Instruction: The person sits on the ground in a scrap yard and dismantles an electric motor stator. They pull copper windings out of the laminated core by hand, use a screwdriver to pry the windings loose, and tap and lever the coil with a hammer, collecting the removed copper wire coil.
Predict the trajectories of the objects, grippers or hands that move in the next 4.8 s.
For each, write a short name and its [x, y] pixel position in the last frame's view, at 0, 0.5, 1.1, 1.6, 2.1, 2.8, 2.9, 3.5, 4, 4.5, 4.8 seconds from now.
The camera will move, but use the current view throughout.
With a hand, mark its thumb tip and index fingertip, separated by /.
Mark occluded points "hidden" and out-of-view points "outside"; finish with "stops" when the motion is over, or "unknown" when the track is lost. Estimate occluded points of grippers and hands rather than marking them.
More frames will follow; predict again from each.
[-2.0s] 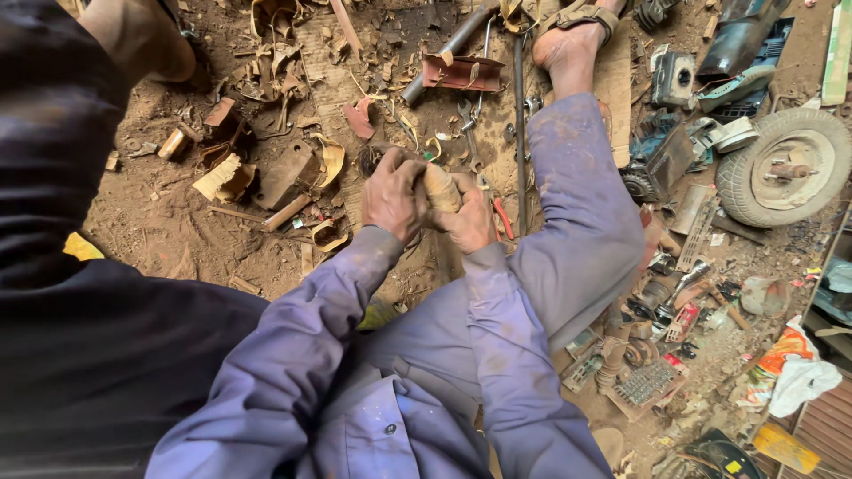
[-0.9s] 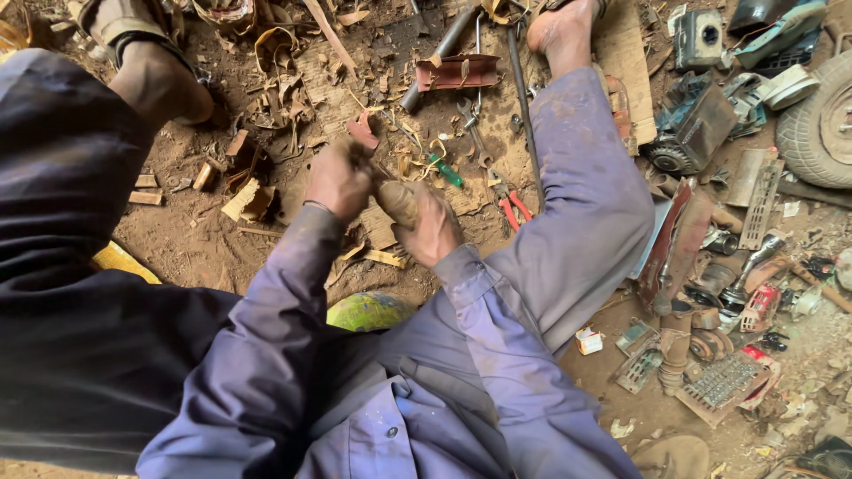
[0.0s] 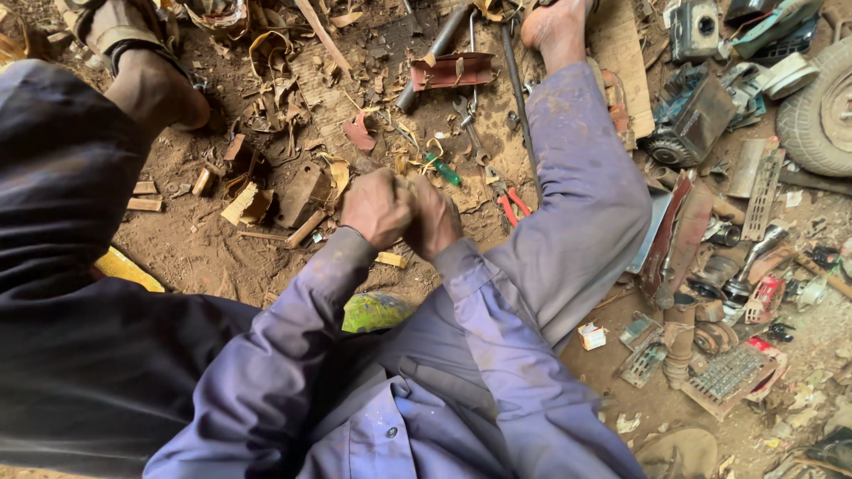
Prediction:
tape-wrapped copper coil: [403, 197] [416, 172] [395, 201] [382, 200] [438, 134] [445, 138] [432, 148] [424, 166] [404, 176] [397, 166] [399, 164]
left hand: [397, 187]/[387, 193] [402, 179]/[391, 154] [384, 183]/[377, 155] [376, 182]/[358, 156] [360, 126]/[389, 114] [418, 220]/[401, 187] [407, 217]/[400, 193] [393, 220]/[417, 210] [378, 209]/[395, 210] [388, 209]/[383, 191] [392, 189]/[379, 194]
right hand: [403, 207]/[407, 185] [426, 196]/[432, 158] [441, 131]/[424, 149] [412, 175]/[396, 182] [455, 148]/[439, 132] [488, 173]/[478, 152] [482, 180]/[477, 151] [447, 175]/[456, 155] [423, 171]/[428, 166] [403, 166]/[406, 165] [404, 166]/[404, 163]

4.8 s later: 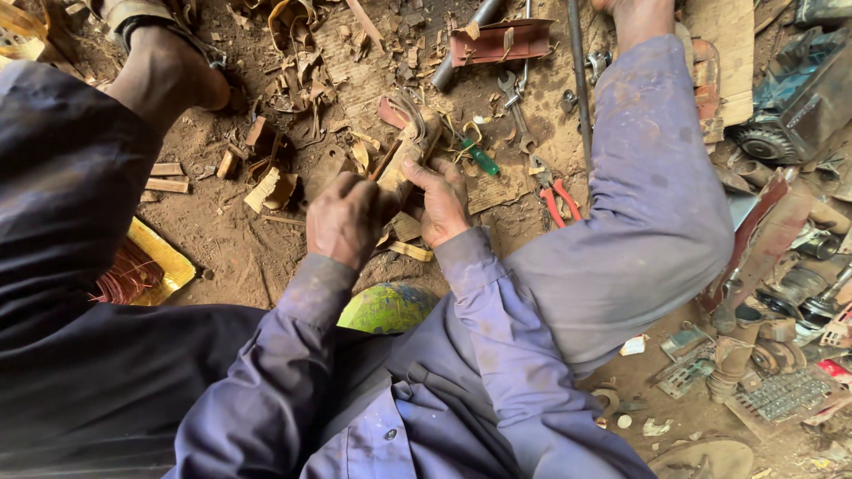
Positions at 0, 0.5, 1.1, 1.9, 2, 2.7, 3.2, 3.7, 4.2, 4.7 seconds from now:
tape-wrapped copper coil: [403, 160] [403, 159] [404, 160] [376, 130] [378, 128] [392, 127] [394, 133] [386, 127] [386, 129] [401, 140]
green-handled screwdriver: [466, 141] [466, 141] [466, 141] [466, 141] [466, 141] [466, 141] [466, 141] [460, 150] [432, 174] [461, 255]
left hand: [390, 193]/[375, 197] [385, 203]/[377, 185] [371, 176]/[368, 183] [347, 179]/[336, 128] [350, 178]/[340, 126] [379, 176]/[353, 125] [374, 176]/[351, 128] [369, 171]/[341, 128] [362, 169]/[310, 95] [406, 181]/[361, 119]
right hand: [410, 160]/[413, 154] [412, 161]/[412, 153] [414, 159]/[418, 151] [388, 169]/[385, 162] [378, 169]/[374, 163] [376, 161]/[380, 173] [416, 151]/[419, 149] [466, 156]/[470, 157] [430, 192]/[429, 170] [460, 291]/[460, 255]

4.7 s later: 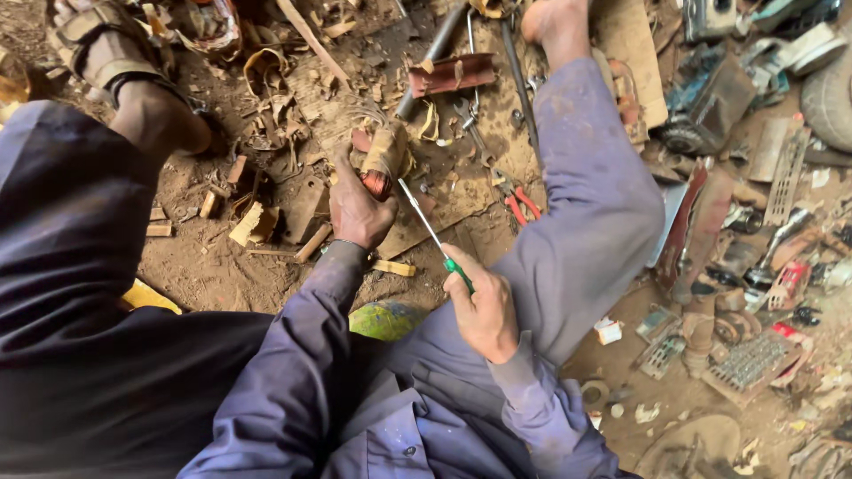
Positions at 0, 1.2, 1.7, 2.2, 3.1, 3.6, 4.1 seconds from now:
green-handled screwdriver: [445, 255] [425, 227] [459, 196] [413, 159] [432, 148] [445, 94] [433, 88]
left hand: [390, 193]/[346, 142] [389, 182]/[360, 169] [371, 169]/[354, 147] [326, 168]/[314, 165] [419, 150]/[415, 135] [377, 210]/[343, 212] [381, 205]/[343, 212]
right hand: [452, 275]/[448, 245] [443, 261]/[434, 234] [465, 208]/[464, 187] [410, 185]/[411, 163] [462, 111]/[447, 118] [491, 34]/[475, 39] [488, 28]/[469, 31]

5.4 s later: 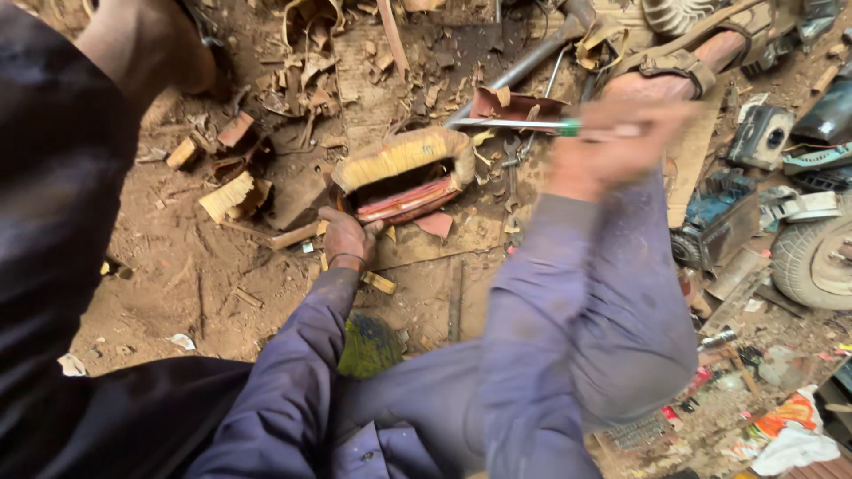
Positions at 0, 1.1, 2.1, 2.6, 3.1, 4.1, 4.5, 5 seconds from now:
green-handled screwdriver: [556, 128] [471, 145] [462, 136] [537, 120] [562, 106] [437, 147] [466, 143] [436, 142]
right hand: [678, 125]/[629, 136] [567, 110]/[532, 129] [558, 91]/[526, 114] [657, 96]/[612, 107] [675, 82]/[616, 103] [518, 104]/[485, 129] [553, 105]/[532, 112] [527, 90]/[494, 117]

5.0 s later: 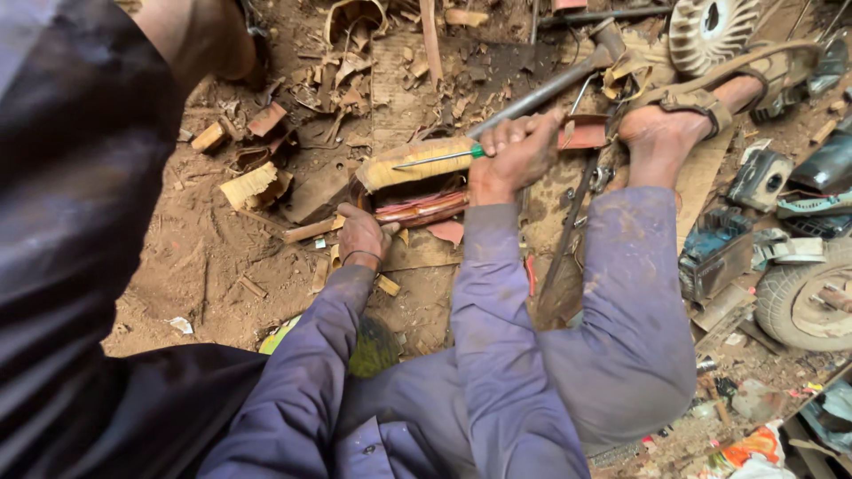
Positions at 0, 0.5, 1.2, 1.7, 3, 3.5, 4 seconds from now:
tape-wrapped copper coil: [421, 180] [425, 179] [415, 181] [401, 186] [420, 181] stops
green-handled screwdriver: [471, 153] [533, 136] [454, 156] [410, 169] [487, 142] [476, 137] [469, 146]
left hand: [396, 223]/[350, 215] [395, 224]/[350, 214] [396, 224]/[351, 216] [383, 210]/[354, 214] [395, 224]/[350, 217] stops
right hand: [566, 114]/[532, 135] [643, 128]/[606, 120] [565, 121]/[524, 132] [502, 108]/[475, 136] [522, 107]/[547, 104] [500, 110]/[530, 97] [483, 122]/[527, 93]

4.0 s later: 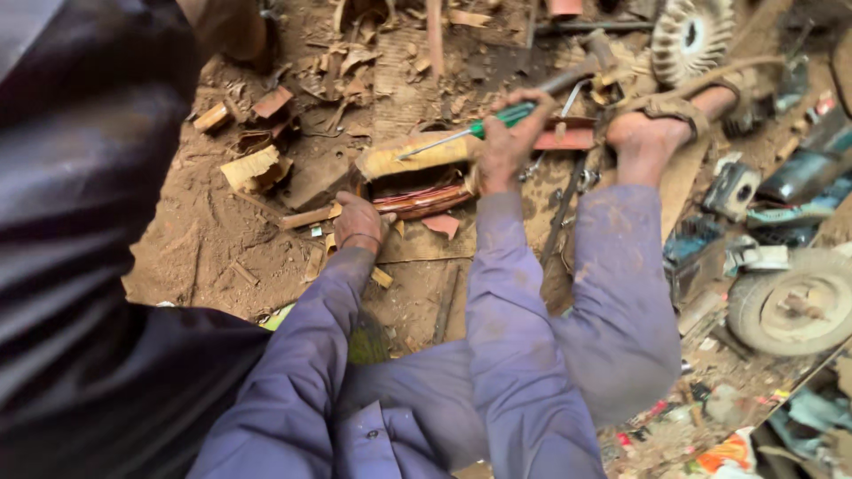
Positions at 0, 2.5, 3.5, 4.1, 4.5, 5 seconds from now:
tape-wrapped copper coil: [417, 174] [440, 176] [439, 166] stops
green-handled screwdriver: [473, 130] [444, 134] [380, 115] [334, 199] [339, 205] [338, 189]
left hand: [394, 211]/[346, 201] [475, 157]/[479, 132] [390, 137]/[371, 130] [357, 200]/[367, 161] [365, 209]/[375, 170] [368, 191]/[368, 174]

